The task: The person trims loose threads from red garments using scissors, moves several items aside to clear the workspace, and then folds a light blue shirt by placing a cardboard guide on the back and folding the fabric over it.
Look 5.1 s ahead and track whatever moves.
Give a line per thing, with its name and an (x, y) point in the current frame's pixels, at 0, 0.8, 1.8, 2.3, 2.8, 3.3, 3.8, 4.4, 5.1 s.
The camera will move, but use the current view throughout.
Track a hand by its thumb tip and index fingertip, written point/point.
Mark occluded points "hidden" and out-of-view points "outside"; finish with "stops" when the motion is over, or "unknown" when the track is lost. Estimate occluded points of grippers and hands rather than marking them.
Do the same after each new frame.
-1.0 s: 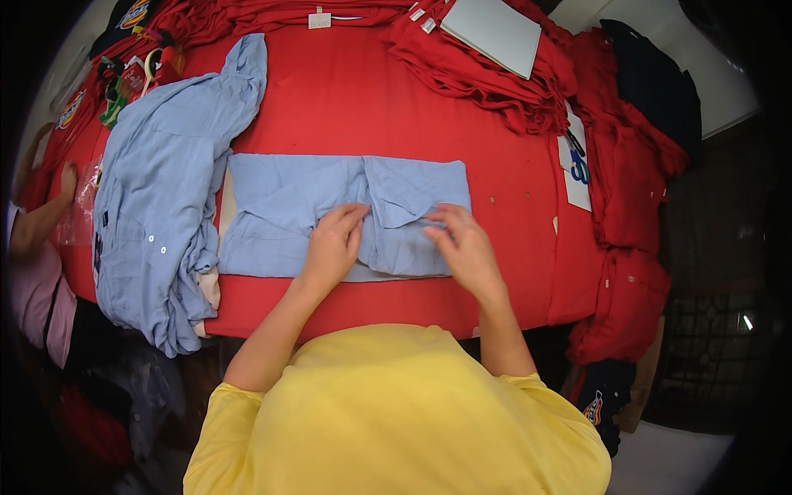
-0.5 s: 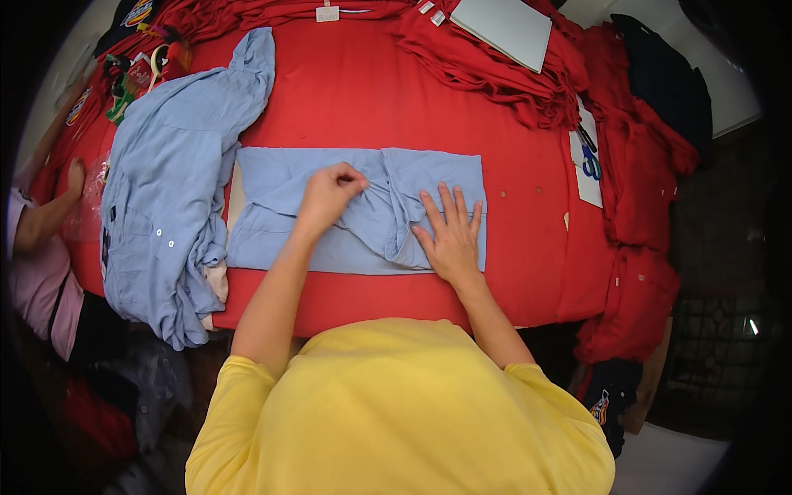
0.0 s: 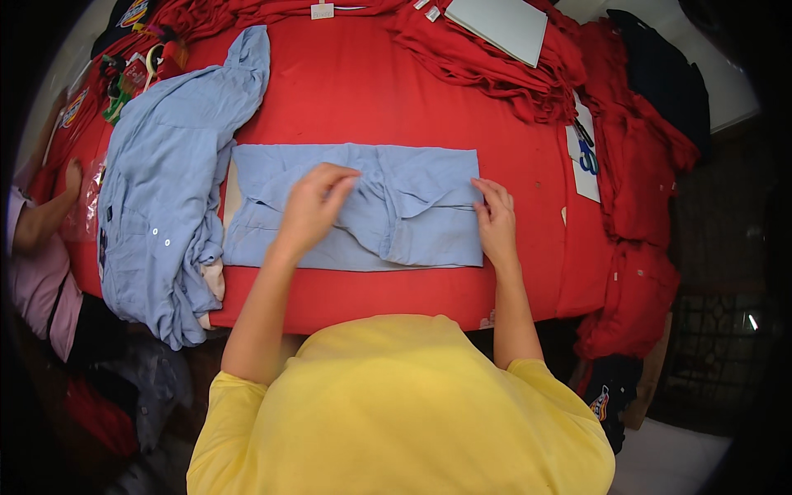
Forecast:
light blue shirt: (355, 207) (358, 207) (366, 209) (363, 209) (369, 210) (379, 207) (380, 206) (375, 209) (286, 209)
left hand: (354, 183)/(353, 178) (472, 191)/(479, 183) (413, 215)/(413, 199) (361, 175)/(361, 171) (327, 176)/(325, 180) (390, 270)/(382, 274) (405, 234)/(407, 206) (411, 232)/(415, 211) (249, 203)/(229, 191)
right hand: (481, 203)/(476, 188) (479, 217)/(485, 213) (471, 211)/(466, 206) (473, 212)/(464, 200) (480, 207)/(472, 195) (443, 224)/(449, 189) (444, 207)/(443, 178) (482, 212)/(493, 202) (474, 209)/(457, 198)

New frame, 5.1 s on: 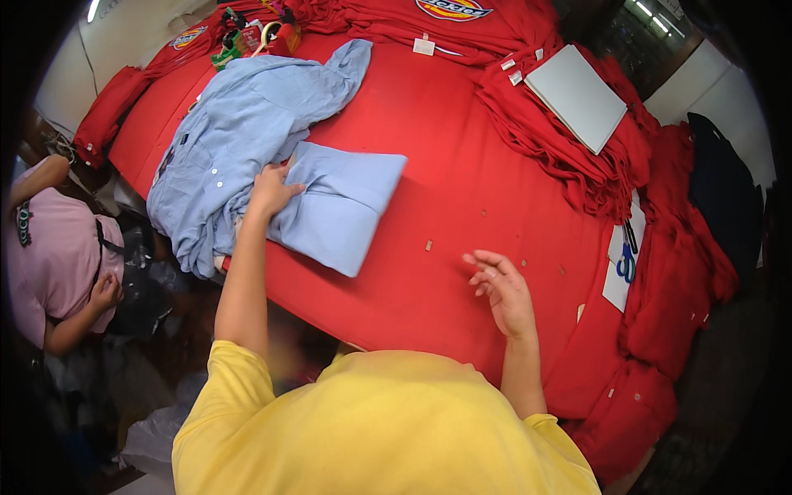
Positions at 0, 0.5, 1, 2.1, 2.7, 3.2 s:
light blue shirt: (334, 205) (407, 258) (431, 270) (419, 277) (411, 246) (402, 238)
left hand: (306, 185)/(294, 169) (348, 244)/(338, 248) (392, 259)/(396, 221) (421, 215)/(420, 206) (409, 182)/(412, 167) (374, 293)/(387, 250)
right hand: (490, 270)/(479, 256) (460, 240)/(458, 228) (476, 255)/(492, 231) (487, 230)/(488, 232) (466, 212)/(469, 193) (411, 251)/(423, 212)

